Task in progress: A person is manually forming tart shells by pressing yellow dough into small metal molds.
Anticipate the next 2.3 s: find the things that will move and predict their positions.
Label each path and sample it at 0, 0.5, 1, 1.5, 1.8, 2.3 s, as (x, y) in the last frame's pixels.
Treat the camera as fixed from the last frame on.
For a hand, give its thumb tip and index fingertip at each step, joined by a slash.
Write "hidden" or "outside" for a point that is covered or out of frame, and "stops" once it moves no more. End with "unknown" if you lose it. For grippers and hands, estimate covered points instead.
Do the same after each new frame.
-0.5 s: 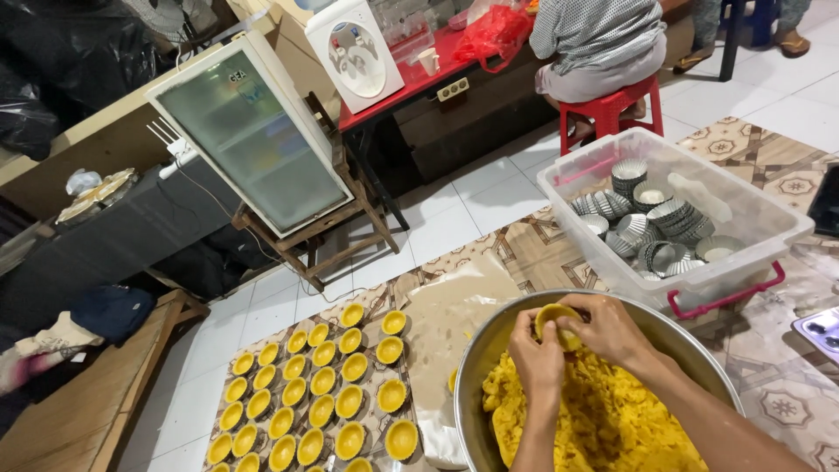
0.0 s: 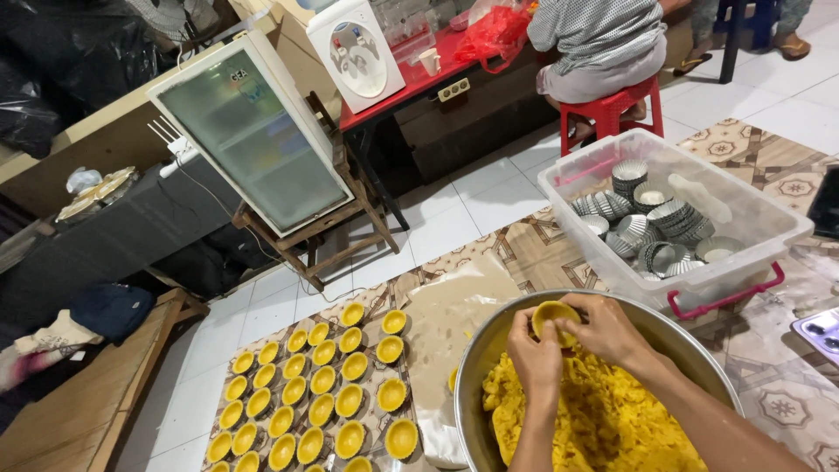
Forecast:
metal tart mold lined with yellow dough: (557, 323) (554, 319) (555, 326) (554, 315) (535, 326) (538, 339)
left hand: (548, 321)/(551, 315) (545, 323)/(551, 306) (544, 321)/(551, 314) (528, 301)/(549, 303) (489, 310)/(526, 315) (485, 303)/(525, 314)
right hand: (560, 323)/(550, 315) (556, 324)/(550, 319) (554, 317)/(547, 321) (553, 309)/(547, 311) (546, 304)/(534, 316) (549, 320)/(544, 293)

